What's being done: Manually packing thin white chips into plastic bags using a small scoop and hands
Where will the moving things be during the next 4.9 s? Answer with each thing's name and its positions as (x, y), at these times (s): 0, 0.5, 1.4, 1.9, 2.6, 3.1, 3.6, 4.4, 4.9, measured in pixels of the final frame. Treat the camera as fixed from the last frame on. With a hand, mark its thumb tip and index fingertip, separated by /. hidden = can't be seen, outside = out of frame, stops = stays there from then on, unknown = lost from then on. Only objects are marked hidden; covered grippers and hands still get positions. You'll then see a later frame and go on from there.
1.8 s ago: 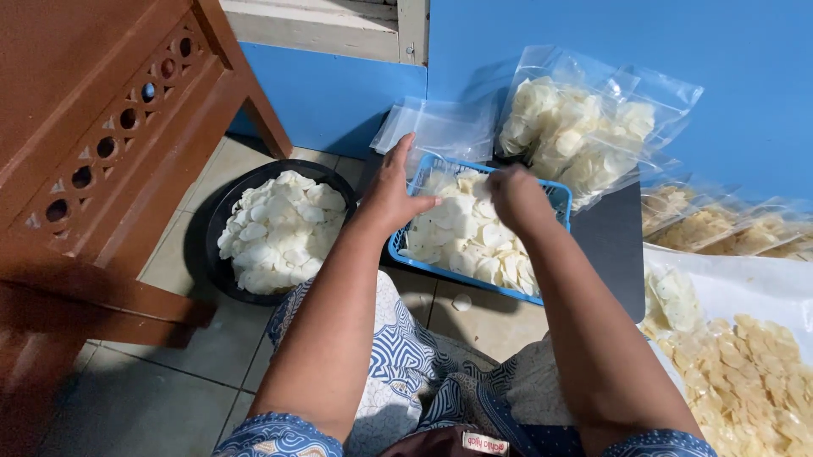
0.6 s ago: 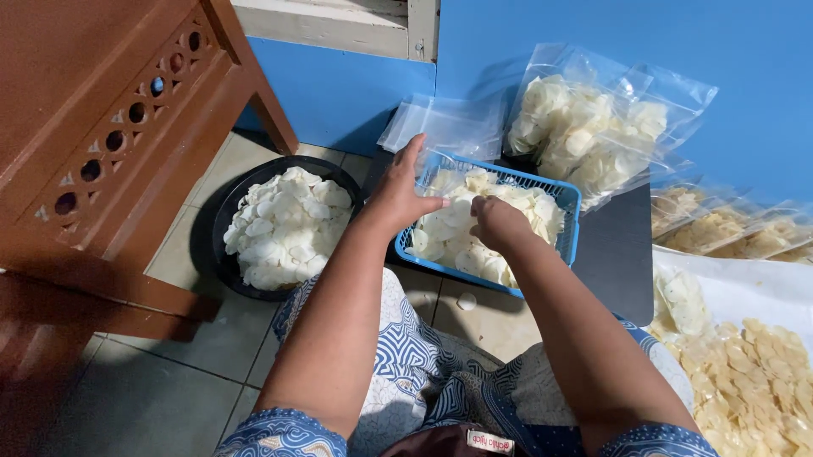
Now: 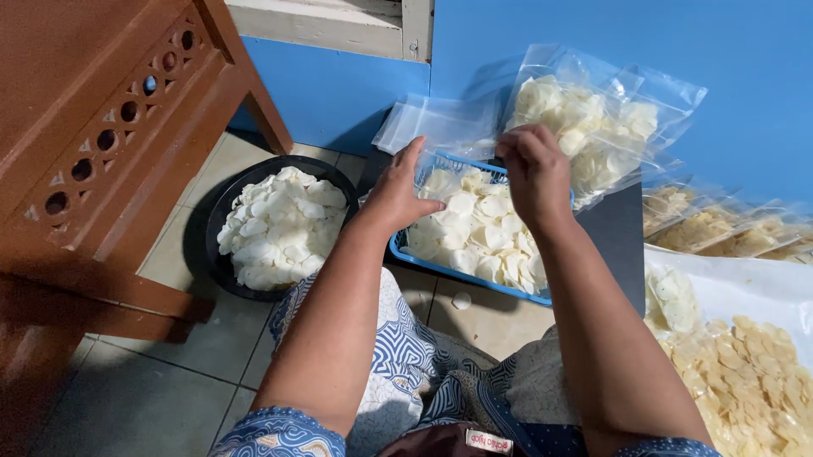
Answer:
clear plastic bag: (443, 194) (442, 192) (436, 170) (456, 184) (442, 171) (439, 169) (456, 181) (465, 187) (452, 182)
thin white chip: hidden hidden hidden hidden hidden hidden (529, 230) (508, 131) hidden
left hand: (439, 206)/(419, 137) (438, 203)/(420, 137) (448, 173)/(395, 111) (481, 199)/(431, 119) (467, 173)/(406, 112) (459, 174)/(401, 115) (482, 198)/(429, 125) (488, 211)/(436, 129) (471, 203)/(423, 132)
right hand: (501, 146)/(497, 143) (498, 166)/(491, 167) (521, 155)/(524, 150) (523, 123)/(511, 127) (488, 186)/(491, 186) (498, 264)/(505, 254) (529, 213)/(527, 205) (524, 139)/(517, 129) (494, 242)/(490, 220)

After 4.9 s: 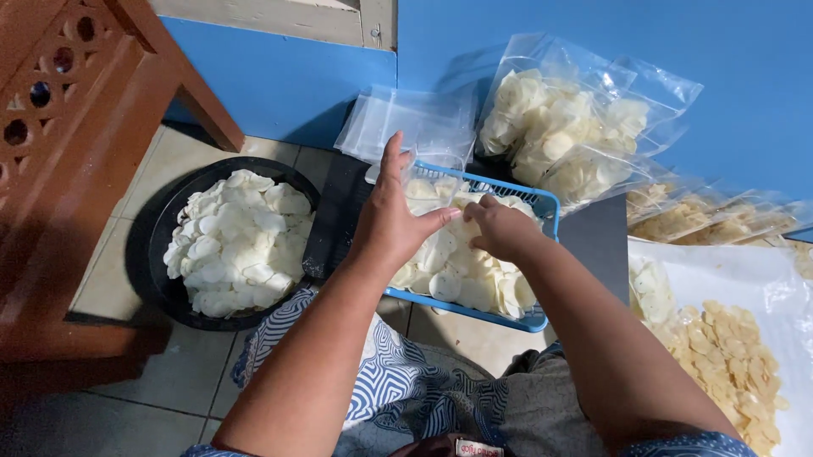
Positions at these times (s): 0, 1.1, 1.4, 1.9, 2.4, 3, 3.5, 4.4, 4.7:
clear plastic bag: (432, 193) (450, 196) (446, 196) (445, 193) (447, 195) (444, 198) (444, 196) (446, 200) (433, 213)
left hand: (454, 216)/(396, 135) (470, 231)/(417, 142) (465, 225)/(412, 139) (463, 223)/(409, 140) (464, 228)/(411, 140) (464, 227)/(404, 133) (466, 223)/(425, 127) (466, 225)/(421, 130) (443, 185)/(412, 131)
right hand: (476, 245)/(471, 222) (508, 154)/(502, 145) (504, 180)/(496, 174) (483, 233)/(488, 215) (540, 136)/(549, 136) (504, 164)/(499, 157) (479, 217)/(482, 205) (480, 155)/(471, 148) (457, 189)/(458, 179)

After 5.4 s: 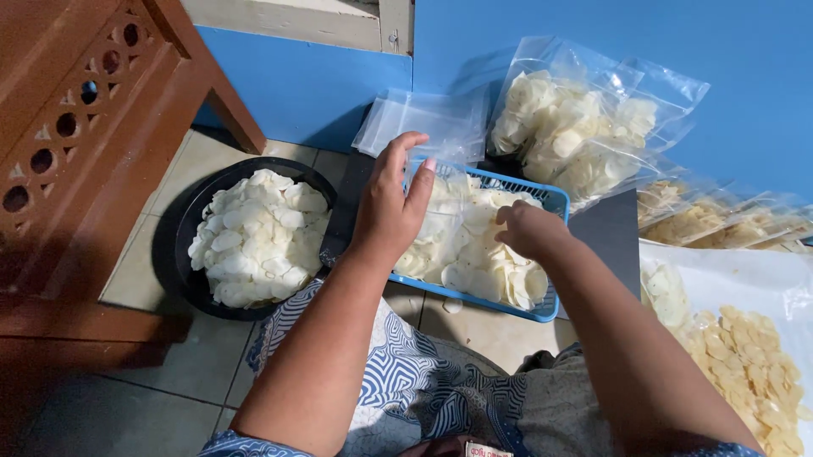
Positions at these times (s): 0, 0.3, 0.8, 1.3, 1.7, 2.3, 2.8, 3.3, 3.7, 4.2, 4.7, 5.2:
clear plastic bag: (441, 209) (445, 208) (459, 207) (458, 216) (458, 217) (462, 213) stops
thin white chip: hidden hidden (512, 143) (462, 182) hidden hidden hidden hidden hidden hidden hidden hidden
left hand: (429, 166)/(425, 141) (428, 167)/(437, 138) (443, 171)/(459, 141) (448, 177)/(466, 148) (451, 180)/(469, 151) (446, 176)/(462, 145) (443, 175)/(460, 144) (444, 172)/(461, 141) (446, 176)/(467, 147) (449, 178)/(466, 148) (442, 175)/(460, 147) (442, 176)/(458, 148)
right hand: (501, 240)/(500, 226) (496, 248)/(497, 234) (532, 146)/(532, 127) (473, 202)/(468, 199) (459, 220)/(460, 206) (521, 201)/(521, 203) (515, 250)/(517, 232) (536, 153)/(527, 143) (478, 172)/(471, 162) (489, 169)/(482, 173) (488, 233)/(487, 208) (478, 240)/(486, 217)

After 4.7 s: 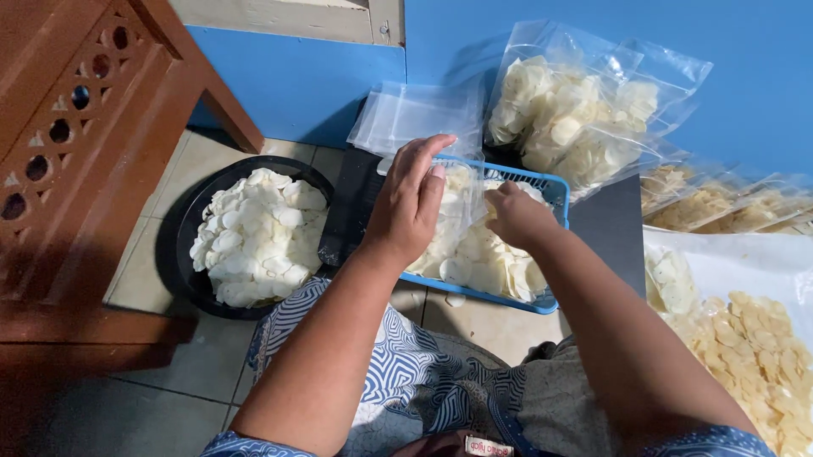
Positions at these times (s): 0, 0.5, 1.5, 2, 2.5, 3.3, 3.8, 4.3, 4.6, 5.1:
clear plastic bag: (455, 206) (456, 204) (461, 202) (459, 206) (460, 209) (457, 205) (455, 202) (440, 189) (442, 182) (440, 177)
left hand: (436, 169)/(454, 139) (437, 170)/(453, 140) (441, 169)/(457, 137) (440, 168)/(456, 134) (443, 171)/(459, 135) (440, 166)/(459, 134) (436, 160)/(446, 127) (476, 199)/(429, 128) (474, 195)/(398, 105) (467, 202)/(407, 120)
right hand: (489, 226)/(488, 201) (480, 233)/(487, 210) (485, 153)/(495, 142) (477, 212)/(478, 200) (477, 195)/(478, 184) (474, 173)/(484, 164) (518, 135)/(516, 123) (475, 173)/(465, 169) (477, 199)/(461, 188) (510, 217)/(502, 214)

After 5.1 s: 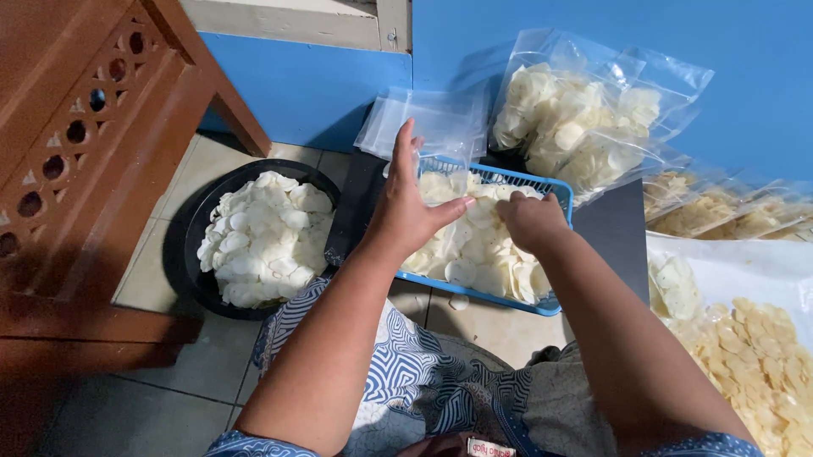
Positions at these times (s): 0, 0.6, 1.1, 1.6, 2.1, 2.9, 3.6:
left hand: (469, 205)/(410, 125) (478, 214)/(428, 130) (471, 208)/(423, 135) (470, 206)/(425, 135) (470, 208)/(426, 134) (462, 181)/(410, 122) (447, 178)/(397, 122)
right hand: (511, 220)/(503, 218) (516, 134)/(509, 132) (509, 179)/(502, 176) (492, 235)/(502, 233) (516, 176)/(520, 169) (514, 139)/(513, 126) (479, 231)/(481, 223)

